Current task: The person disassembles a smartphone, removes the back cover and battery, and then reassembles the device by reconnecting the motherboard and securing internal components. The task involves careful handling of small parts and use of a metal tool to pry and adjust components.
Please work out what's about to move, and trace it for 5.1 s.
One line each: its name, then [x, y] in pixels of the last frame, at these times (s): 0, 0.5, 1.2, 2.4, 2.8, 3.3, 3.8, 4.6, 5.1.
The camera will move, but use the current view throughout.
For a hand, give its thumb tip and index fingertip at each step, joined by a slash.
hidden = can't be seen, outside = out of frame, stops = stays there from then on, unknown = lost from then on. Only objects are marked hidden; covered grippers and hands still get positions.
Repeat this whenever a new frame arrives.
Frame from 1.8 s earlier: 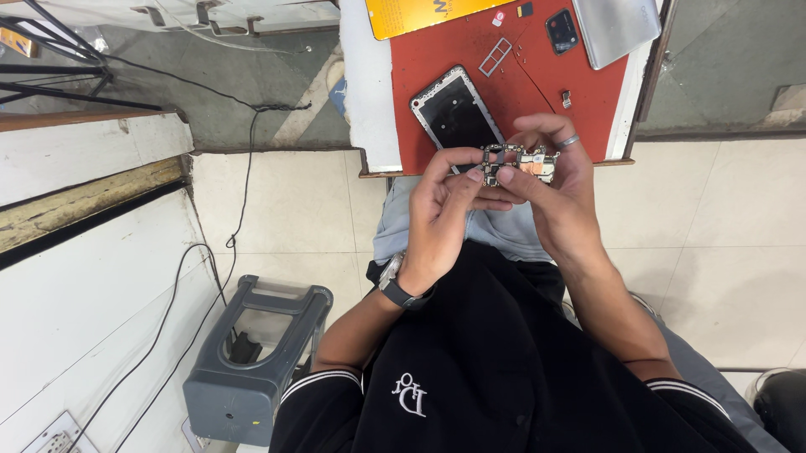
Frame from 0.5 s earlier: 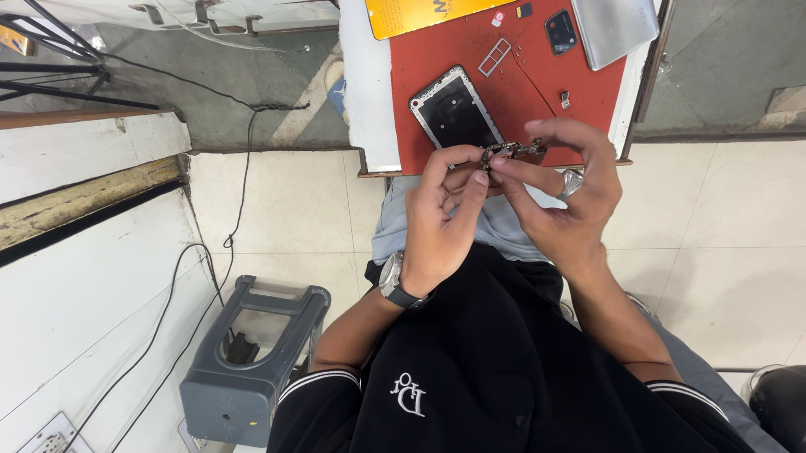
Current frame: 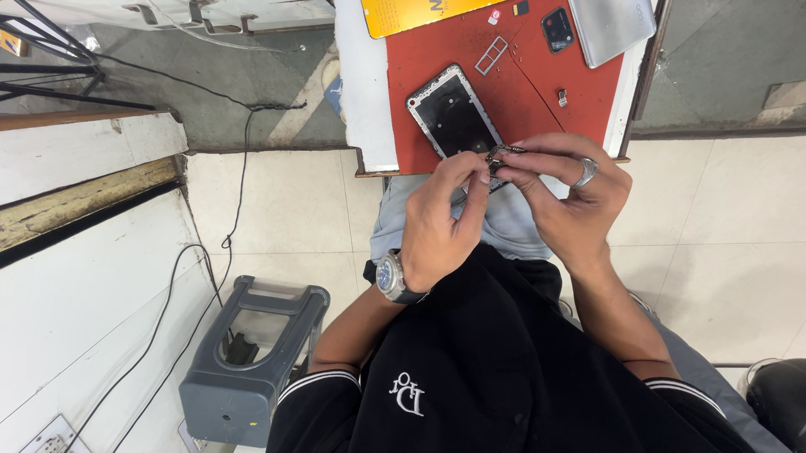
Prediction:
phone motherboard: [506, 164] [515, 171] [505, 170] [493, 185] [491, 182] [490, 193] [496, 192] [492, 185] [475, 169]
left hand: [483, 177]/[478, 160] [485, 176]/[484, 158] [476, 171]/[471, 153] [474, 175]/[455, 135] [476, 175]/[455, 136] [476, 180]/[447, 152] [476, 178]/[449, 140] [474, 182]/[448, 151] [451, 163]/[423, 137]
right hand: [502, 166]/[514, 156] [507, 169]/[512, 154] [494, 169]/[499, 153] [494, 166]/[494, 160] [496, 172]/[514, 135] [493, 178]/[509, 138] [501, 179]/[506, 165] [488, 179]/[499, 170] [534, 146]/[542, 134]

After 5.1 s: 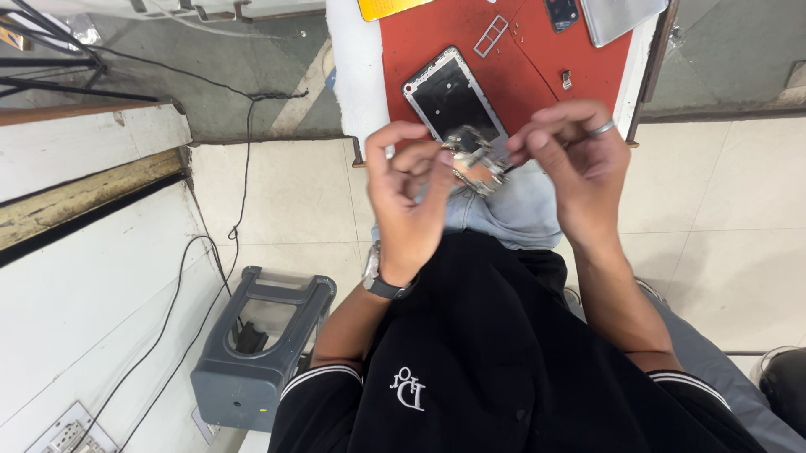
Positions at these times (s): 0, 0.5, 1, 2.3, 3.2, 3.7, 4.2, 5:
phone motherboard: [474, 161] [448, 142] [473, 149] [471, 155] [478, 160] [482, 162] [483, 161] [477, 159]
small camera module: [565, 79] [565, 79] [551, 114] [540, 174] [511, 155] [516, 153] [514, 148] [507, 150]
left hand: [448, 156]/[419, 128] [417, 146]/[390, 122] [448, 153]/[423, 129] [471, 174]/[444, 134] [478, 180]/[456, 145] stops
right hand: [534, 135]/[543, 123] [612, 83]/[621, 69] [555, 114]/[567, 102] [546, 177]/[563, 170] [518, 158]/[525, 148] [522, 160]/[526, 143] [524, 159]/[529, 147] [516, 159]/[518, 139]

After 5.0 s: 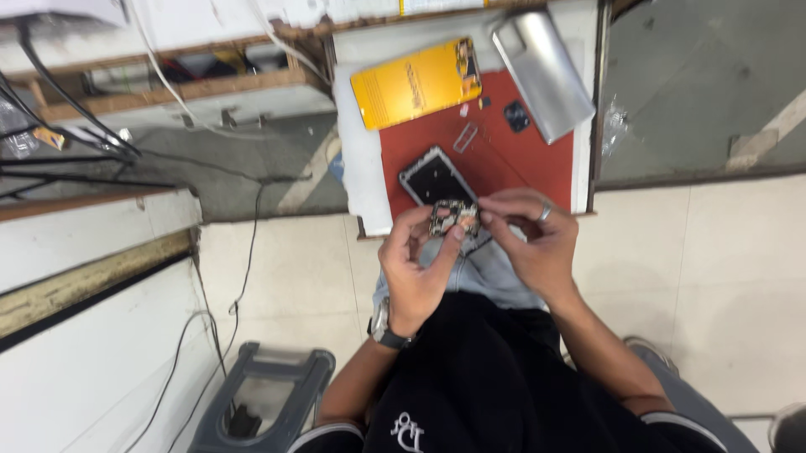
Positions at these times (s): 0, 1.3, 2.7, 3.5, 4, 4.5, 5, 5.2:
phone motherboard: [455, 219] [448, 236] [441, 229] [448, 236] [441, 219] [416, 210] [449, 221] [458, 225]
small camera module: [479, 211] [477, 228] [467, 219] [472, 227] [467, 217] hidden hidden hidden
left hand: [459, 232]/[441, 211] [468, 241]/[455, 219] [457, 228]/[451, 214] [463, 237]/[459, 221] [451, 222]/[452, 211] [425, 215]/[423, 203] [459, 230]/[456, 203] [464, 238]/[466, 204]
right hand: [488, 218]/[488, 202] [484, 233]/[510, 207] [473, 221]/[480, 216] [475, 232]/[496, 195] [482, 221]/[500, 202] [502, 166]/[502, 153] [460, 232]/[472, 221] [465, 229]/[463, 225]

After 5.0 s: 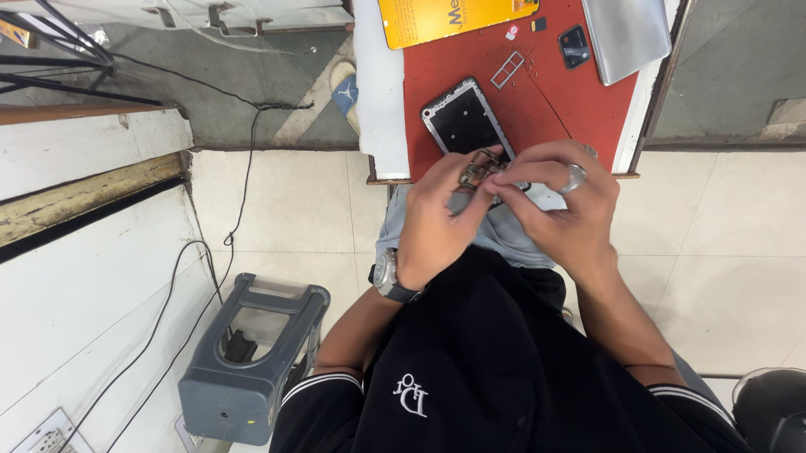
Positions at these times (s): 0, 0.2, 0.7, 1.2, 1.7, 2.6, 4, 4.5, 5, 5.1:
phone motherboard: [480, 171] [490, 177] [482, 193] [418, 149] [387, 145] [451, 157] [450, 115] stops
smartphone chassis: [470, 132] [470, 132] [470, 132] [478, 138] [516, 147] [461, 138] stops
left hand: [488, 183]/[490, 151] [494, 192]/[502, 153] [489, 202]/[492, 172] [436, 156]/[421, 140] [402, 147]/[382, 136] [451, 161]/[435, 175] [436, 143]/[426, 129] [440, 146]/[422, 112] [429, 138]/[424, 107] [429, 136]/[426, 106]
right hand: [492, 185]/[510, 174] [497, 182]/[499, 177] [505, 189]/[491, 186] [477, 181]/[513, 113] [526, 178]/[522, 157] [467, 184]/[477, 134] [480, 101]/[464, 81] [485, 98]/[467, 79] [489, 115]/[477, 94] [487, 120]/[476, 99]

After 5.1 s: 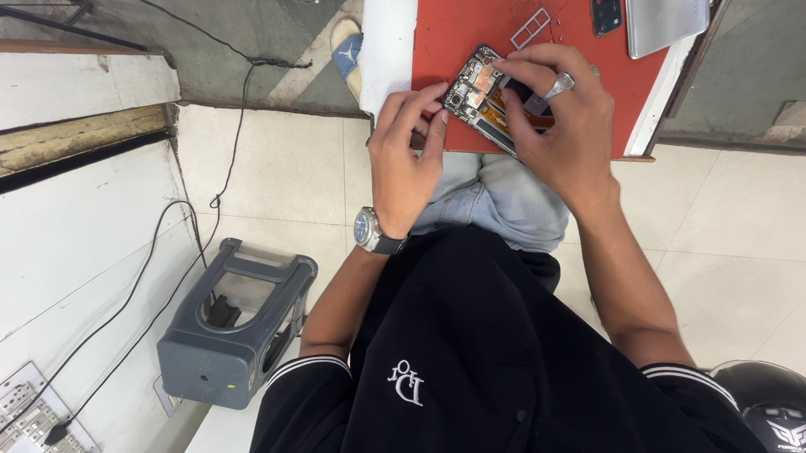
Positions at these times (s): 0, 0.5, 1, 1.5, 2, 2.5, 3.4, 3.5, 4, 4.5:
right hand: [510, 94]/[504, 70] [492, 106]/[497, 68] [491, 109]/[496, 48] [518, 108]/[512, 65] [565, 425]/[568, 418] [553, 291]/[562, 293] [484, 108]/[458, 91] [471, 107]/[469, 92] [467, 113]/[477, 103] [473, 114]/[483, 109]

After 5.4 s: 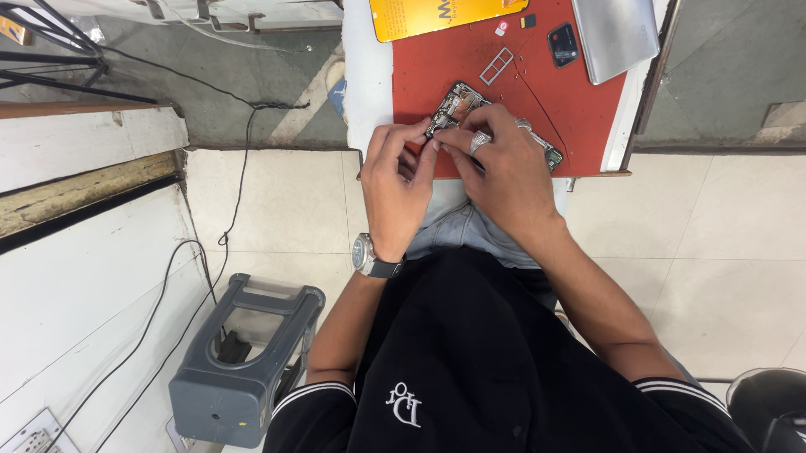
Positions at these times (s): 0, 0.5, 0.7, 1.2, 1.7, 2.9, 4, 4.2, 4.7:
left hand: [435, 144]/[429, 119] [439, 143]/[428, 113] [451, 159]/[440, 136] [464, 163]/[457, 148] [463, 167]/[459, 152] [425, 153]/[392, 127] [432, 143]/[369, 110] [437, 145]/[370, 109] [439, 142]/[373, 109]
right hand: [451, 149]/[445, 135] [460, 154]/[461, 142] [465, 156]/[457, 142] [463, 169]/[462, 149] [471, 176]/[474, 163] [457, 139]/[447, 135] [446, 140]/[444, 135] [442, 143]/[443, 133] [467, 128]/[456, 128]

